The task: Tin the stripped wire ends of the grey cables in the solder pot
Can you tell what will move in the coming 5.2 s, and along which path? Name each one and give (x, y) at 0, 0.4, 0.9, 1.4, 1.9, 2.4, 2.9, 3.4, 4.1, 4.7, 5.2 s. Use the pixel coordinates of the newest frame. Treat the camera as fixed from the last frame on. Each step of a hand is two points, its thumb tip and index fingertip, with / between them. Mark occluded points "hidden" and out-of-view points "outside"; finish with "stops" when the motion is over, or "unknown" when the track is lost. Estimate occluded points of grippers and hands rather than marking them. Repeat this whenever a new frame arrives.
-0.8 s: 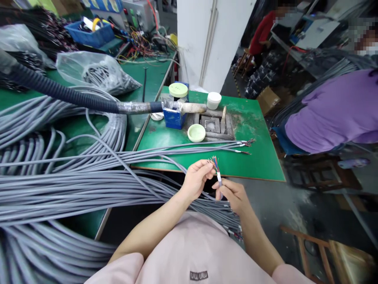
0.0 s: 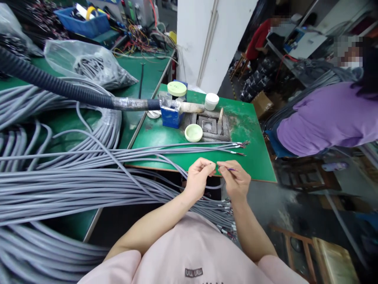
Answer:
grey cable with stripped wire ends: (217, 187) (218, 167) (214, 152) (217, 147) (223, 139) (221, 138) (222, 138) (223, 139) (226, 144) (222, 139) (220, 138)
left hand: (216, 164)/(212, 168) (194, 153)/(193, 153) (186, 156)/(188, 156) (185, 156)/(187, 156) (183, 155)/(185, 153) (183, 155)/(185, 153) (183, 154)/(185, 154) (187, 154)/(191, 150) (216, 147)/(219, 133) (194, 152)/(197, 150) (194, 151)/(197, 151)
right hand: (222, 168)/(218, 165) (209, 137)/(213, 147) (192, 130)/(194, 133) (198, 125)/(200, 128) (214, 123)/(218, 127) (212, 123)/(215, 127) (213, 123)/(217, 126) (213, 121)/(220, 125) (219, 121)/(226, 129) (215, 123)/(217, 128) (212, 124)/(213, 127)

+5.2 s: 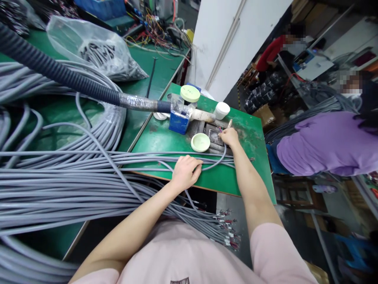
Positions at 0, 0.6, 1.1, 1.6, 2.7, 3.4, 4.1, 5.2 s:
grey cable with stripped wire ends: (225, 151) (243, 170) (243, 200) (237, 197) (237, 210) (240, 216) (230, 218) (218, 206)
left hand: (201, 165)/(203, 164) (207, 167)/(209, 166) (239, 180)/(235, 178) (241, 192)/(242, 191) (244, 213)/(241, 212) (246, 222)/(240, 224) (238, 222)/(234, 224) (223, 198)/(223, 199)
right hand: (219, 134)/(220, 138) (240, 152)/(244, 162) (239, 182)/(237, 186) (235, 201)/(230, 202) (295, 191)/(283, 192) (243, 201)/(244, 208) (286, 190)/(274, 196) (231, 191)/(227, 189)

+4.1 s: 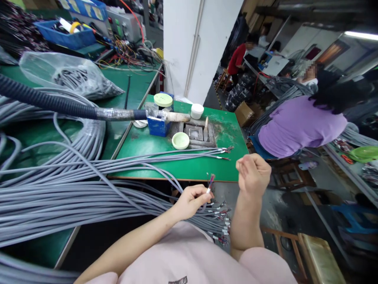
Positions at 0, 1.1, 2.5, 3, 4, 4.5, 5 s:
grey cable with stripped wire ends: (208, 193) (195, 185) (196, 190) (195, 190) (197, 189) (196, 189) (193, 188)
left hand: (213, 193)/(214, 199) (197, 176)/(201, 180) (199, 182)/(204, 186) (198, 180)/(201, 187) (199, 183)/(203, 190) (197, 181)/(200, 187) (201, 173)/(197, 178)
right hand: (241, 156)/(236, 164) (204, 170)/(201, 169) (213, 158)/(213, 162) (208, 166)/(201, 167) (204, 166)/(202, 165) (203, 166)/(202, 166) (206, 170)/(205, 174)

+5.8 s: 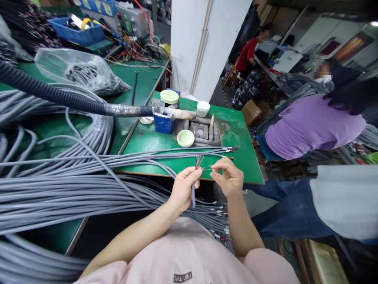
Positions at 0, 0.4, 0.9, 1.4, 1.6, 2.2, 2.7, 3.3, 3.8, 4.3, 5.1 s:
grey cable with stripped wire ends: (194, 186) (194, 186) (201, 191) (201, 189) (199, 182) (211, 140) (200, 131) stops
left hand: (203, 169)/(201, 174) (205, 170)/(202, 175) (209, 181)/(209, 184) (209, 179)/(209, 183) (203, 170)/(204, 174) (165, 154)/(166, 153) (163, 155)/(165, 154) (164, 156)/(166, 155) stops
right hand: (210, 172)/(211, 168) (209, 173)/(210, 172) (216, 168)/(219, 171) (222, 164)/(222, 165) (216, 172)/(211, 170) (207, 141)/(203, 136) (192, 130)/(190, 130) (190, 130)/(188, 131) (195, 127)/(193, 129) (192, 128)/(190, 130) (192, 127)/(190, 130)

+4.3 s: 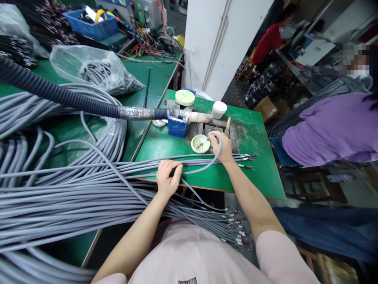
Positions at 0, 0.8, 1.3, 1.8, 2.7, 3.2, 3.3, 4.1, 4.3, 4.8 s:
grey cable with stripped wire ends: (219, 139) (219, 138) (221, 139) (217, 139) (226, 130) (223, 130) (223, 130) (223, 132) (226, 134) (233, 191)
left hand: (181, 166)/(182, 164) (181, 166)/(183, 165) (182, 166)/(183, 165) (182, 166)/(183, 165) (182, 167)/(183, 165) (183, 167)/(185, 165) (183, 167)/(185, 165) (184, 167)/(186, 165) (184, 167)/(186, 165) (213, 180)/(218, 180)
right hand: (210, 134)/(207, 136) (210, 134)/(207, 136) (211, 136)/(208, 137) (208, 134)/(206, 137) (232, 119)/(228, 121) (229, 120)/(225, 121) (228, 120)/(224, 121) (227, 124)/(223, 124) (229, 122)/(225, 124) (230, 194)/(224, 191)

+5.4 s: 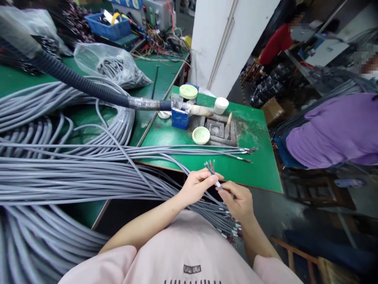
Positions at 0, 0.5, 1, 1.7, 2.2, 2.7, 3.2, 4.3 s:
left hand: (219, 177)/(221, 183) (215, 171)/(212, 174) (214, 178)/(211, 177) (212, 172)/(208, 172) (212, 172)/(209, 173) (212, 175)/(208, 175) (211, 172)/(208, 173) (212, 172)/(208, 171)
right hand: (219, 190)/(217, 193) (222, 190)/(218, 194) (223, 187)/(218, 191) (217, 189)/(216, 193) (216, 188)/(214, 188) (213, 174)/(215, 179) (213, 174)/(215, 180) (214, 171)/(213, 174)

